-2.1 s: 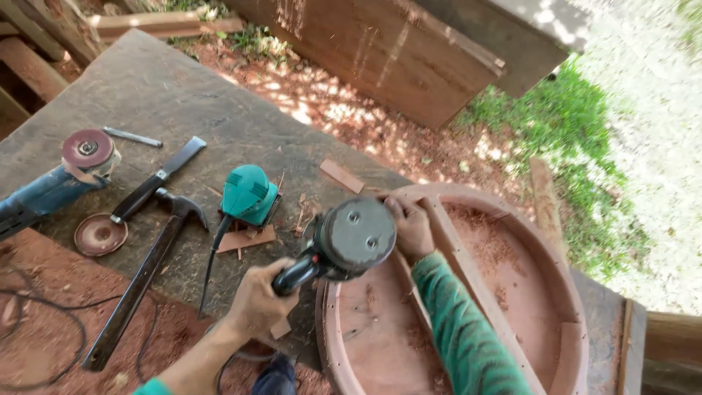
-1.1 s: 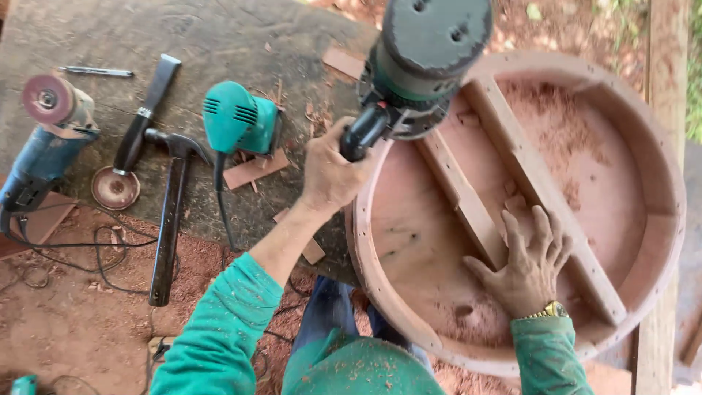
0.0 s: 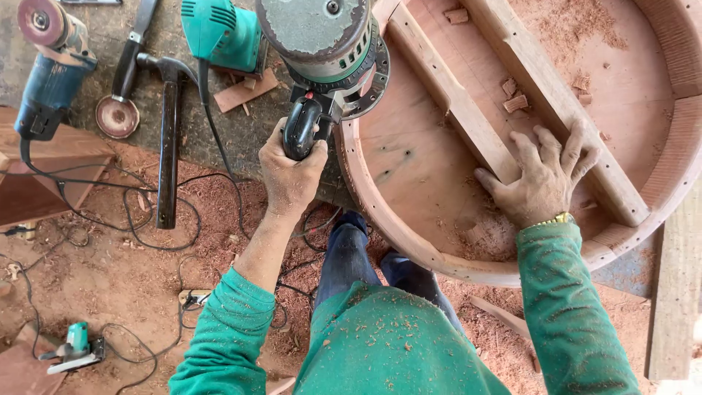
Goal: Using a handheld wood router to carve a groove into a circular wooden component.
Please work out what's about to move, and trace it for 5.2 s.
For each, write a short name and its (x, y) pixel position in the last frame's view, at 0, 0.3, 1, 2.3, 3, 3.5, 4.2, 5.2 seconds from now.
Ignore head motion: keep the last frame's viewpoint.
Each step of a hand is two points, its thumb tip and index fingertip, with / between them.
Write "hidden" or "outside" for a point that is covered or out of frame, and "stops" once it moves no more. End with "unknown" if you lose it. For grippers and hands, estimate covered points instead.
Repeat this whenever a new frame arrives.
handheld wood router: (324, 53) (309, 85) (291, 142) (356, 246) (413, 290) (467, 304) (560, 337) (671, 340)
round wooden frame with two crossbars: (526, 110) (521, 111) (514, 115) (485, 103) stops
left hand: (322, 141)/(313, 136) (315, 171)/(306, 164) (314, 217)/(304, 210) (386, 316)/(377, 317) (414, 355)/(407, 346) (446, 368)/(434, 341) outside/(495, 380) (569, 383)/(576, 365)
right hand: (480, 180)/(509, 144) (480, 199)/(509, 162) (500, 223)/(528, 191) (429, 210)/(438, 164) (392, 236)/(388, 224) (457, 249)/(451, 236) (565, 271)/(556, 254) (689, 275)/(687, 258)

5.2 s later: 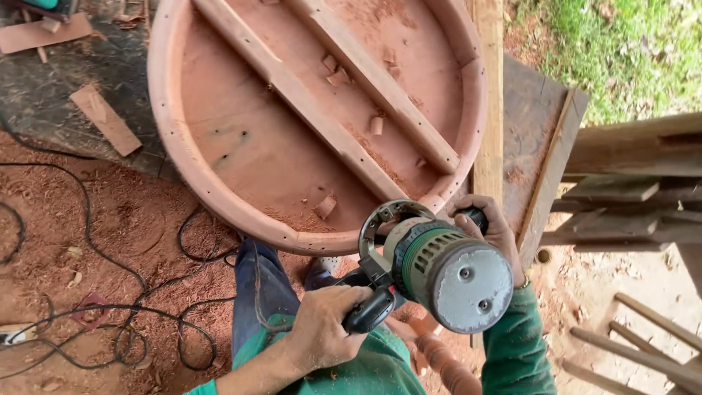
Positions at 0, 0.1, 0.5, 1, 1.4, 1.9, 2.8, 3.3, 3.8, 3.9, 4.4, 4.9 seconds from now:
handheld wood router: (441, 272) (446, 269) (458, 253) (502, 196) (532, 151) (556, 116) (568, 43) (566, 20) outside outside outside outside
left hand: (366, 323)/(370, 304) (369, 315)/(374, 295) (382, 290)/(391, 272) (427, 230)/(438, 211) (466, 187)/(469, 174) (505, 148)/(502, 137) (528, 89)/(522, 79) (529, 69)/(525, 57) (524, 43)/(520, 32) (523, 36)/(520, 25) (513, 8)/outside outside
right hand: (456, 220)/(456, 208) (463, 218)/(465, 205) (483, 209)/(483, 198) (529, 162)/(529, 156) (546, 133)/(559, 120) (565, 101)/(575, 84) (581, 22)/(584, 16) outside outside outside outside outside

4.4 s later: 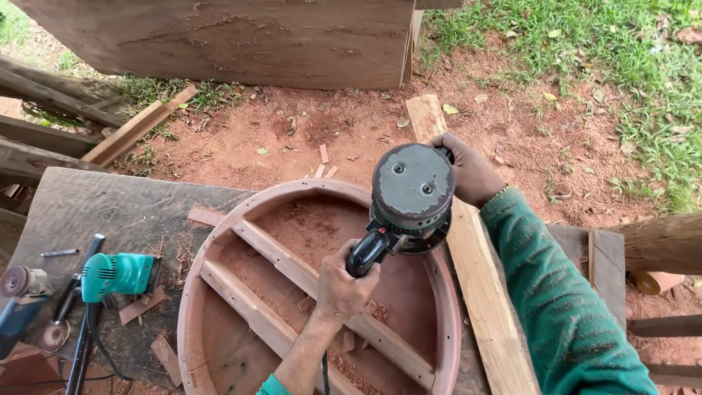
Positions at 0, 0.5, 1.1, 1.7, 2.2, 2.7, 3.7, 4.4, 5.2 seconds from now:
handheld wood router: (410, 197) (384, 177) (344, 154) (311, 154) (287, 160) (269, 168) (224, 193) (199, 212) (173, 233)
left hand: (374, 263)/(372, 253) (357, 245)/(354, 235) (321, 221)/(316, 212) (297, 218)/(292, 212) (282, 220)/(276, 213) (269, 226)/(261, 220) (228, 250)/(223, 243) (210, 268)/(203, 265) (191, 292)/(186, 288)
right hand: (421, 165)/(424, 154) (394, 154)/(394, 138) (375, 213)/(380, 175) (341, 204)/(347, 165) (322, 204)/(325, 165) (304, 210)/(303, 170) (272, 224)/(269, 186) (250, 239)/(246, 200) (232, 256)/(224, 215)

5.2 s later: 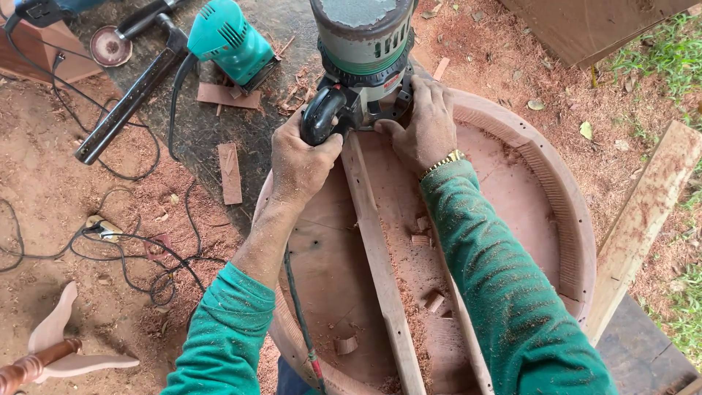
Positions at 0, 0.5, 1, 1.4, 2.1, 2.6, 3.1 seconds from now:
handheld wood router: (362, 49) (328, 57) (277, 77) (245, 102) (183, 159) (183, 185) (212, 228)
left hand: (337, 136)/(331, 126) (314, 146)/(309, 135) (277, 176)/(270, 169) (250, 205)/(244, 198) (209, 253)/(204, 246) (212, 276)/(207, 268) (230, 308)/(226, 306)
right hand: (380, 126)/(415, 78) (359, 132)/(391, 78) (323, 154)/(349, 99) (301, 174)/(321, 120) (275, 211)/(273, 166) (238, 154)/(233, 117) (208, 147)/(212, 116)

